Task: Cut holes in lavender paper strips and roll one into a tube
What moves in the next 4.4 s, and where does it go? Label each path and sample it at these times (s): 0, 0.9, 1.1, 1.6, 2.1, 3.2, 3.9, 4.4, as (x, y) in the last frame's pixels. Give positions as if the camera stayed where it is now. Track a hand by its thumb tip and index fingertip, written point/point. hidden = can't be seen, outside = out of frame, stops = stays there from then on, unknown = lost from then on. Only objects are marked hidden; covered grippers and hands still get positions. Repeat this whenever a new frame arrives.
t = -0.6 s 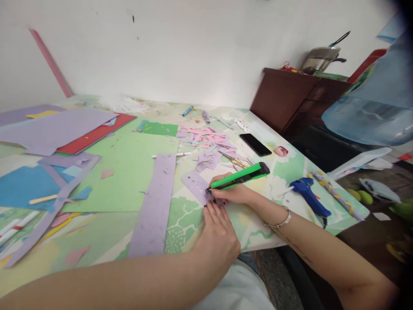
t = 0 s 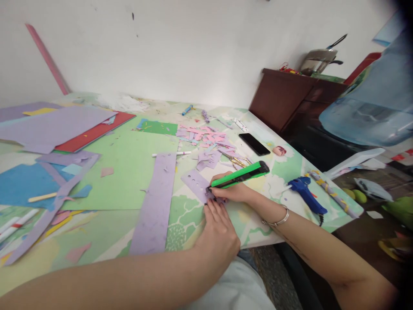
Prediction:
left hand: (231, 234)/(224, 205) (232, 234)/(225, 207) (229, 233)/(223, 212) (229, 235)/(224, 215) (235, 236)/(226, 216) (187, 189)/(176, 190) (197, 184)/(191, 184) (194, 190)/(188, 189)

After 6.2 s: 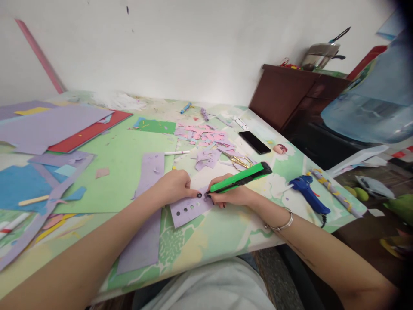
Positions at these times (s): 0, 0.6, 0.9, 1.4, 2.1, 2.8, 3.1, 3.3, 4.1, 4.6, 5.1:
short lavender paper strip with holes: (196, 205) (195, 209) (195, 209) (199, 210) (200, 211) (206, 212) (207, 211) (207, 211) (208, 212) (209, 212) (213, 212)
left hand: (199, 194)/(183, 195) (201, 196)/(185, 198) (201, 197)/(185, 198) (204, 196)/(188, 206) (204, 196)/(190, 205) (205, 199)/(195, 212) (207, 200)/(197, 212) (206, 199)/(199, 210) (202, 187)/(195, 187) (203, 188)/(193, 187) (200, 194)/(186, 192)

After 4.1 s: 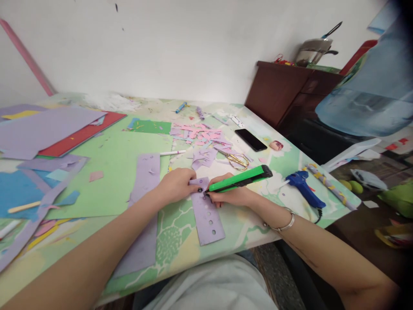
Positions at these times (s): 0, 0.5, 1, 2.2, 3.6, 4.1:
left hand: (199, 187)/(191, 187) (199, 187)/(190, 187) (196, 193)/(182, 192) (198, 194)/(186, 194) (196, 195)/(197, 187) (198, 197)/(194, 191)

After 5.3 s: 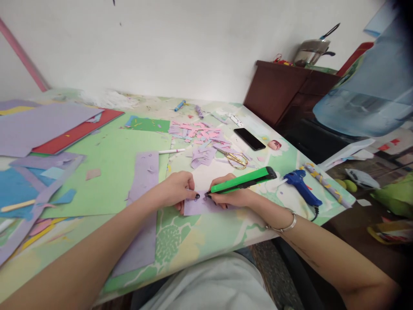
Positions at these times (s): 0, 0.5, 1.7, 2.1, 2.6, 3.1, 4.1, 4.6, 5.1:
green utility knife: (242, 181) (245, 190) (245, 188) (272, 175) (219, 177) (199, 193) stops
short lavender paper strip with holes: (206, 202) (209, 203) (209, 204) (205, 179) (178, 133) (189, 140) (194, 155) (200, 153) (199, 156)
left hand: (197, 196)/(194, 190) (199, 199)/(194, 196) (200, 194)/(201, 191) (198, 177)/(197, 175) (176, 144)/(170, 144) (186, 151)/(180, 152) (195, 164)/(196, 160) (197, 158)/(204, 154) (197, 161)/(205, 156)
right hand: (212, 199)/(215, 201) (213, 199)/(216, 203) (212, 197)/(219, 201) (235, 161)/(228, 153) (210, 163)/(198, 153) (204, 143)/(197, 145) (201, 162)/(202, 170) (208, 155)/(203, 160) (207, 157)/(202, 162)

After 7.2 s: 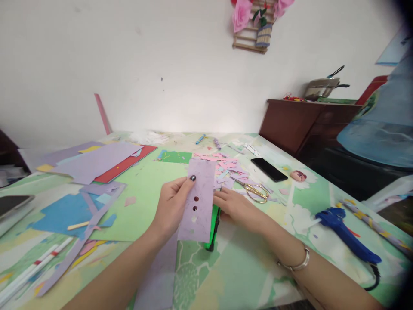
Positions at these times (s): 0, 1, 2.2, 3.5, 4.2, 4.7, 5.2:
green utility knife: (214, 226) (291, 185) (280, 181) (280, 200) (243, 196) (237, 199) (237, 200)
short lavender paper strip with holes: (198, 199) (205, 212) (210, 186) (218, 199) (211, 218) (210, 221) (210, 221)
left hand: (196, 179)/(191, 195) (215, 198)/(210, 183) (214, 197)/(212, 195) (220, 206)/(227, 203) (210, 224)/(203, 207) (209, 233)/(206, 204) (209, 232)/(207, 204)
right hand: (224, 209)/(213, 208) (268, 176)/(257, 163) (292, 167)/(261, 179) (241, 205)/(239, 194) (220, 203)/(220, 208) (217, 214)/(217, 213) (217, 216)/(216, 212)

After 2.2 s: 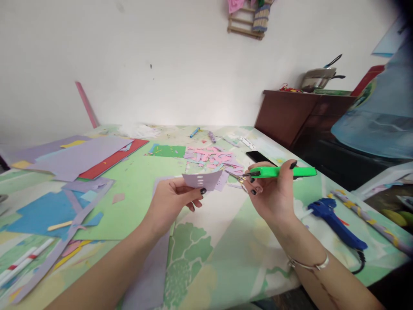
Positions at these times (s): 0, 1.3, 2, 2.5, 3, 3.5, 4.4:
green utility knife: (274, 173) (274, 193) (237, 190) (231, 193) stops
short lavender paper strip with holes: (202, 180) (210, 193) (204, 212) (204, 216) stops
left hand: (206, 192)/(204, 190) (212, 201)/(219, 198) (203, 219)/(197, 202) (202, 228)/(200, 198) (202, 227)/(200, 198) (201, 226)/(200, 200) (201, 227)/(201, 206)
right hand: (287, 158)/(255, 172) (234, 199)/(232, 188) (213, 198)/(214, 203) (209, 208)/(211, 207) stops

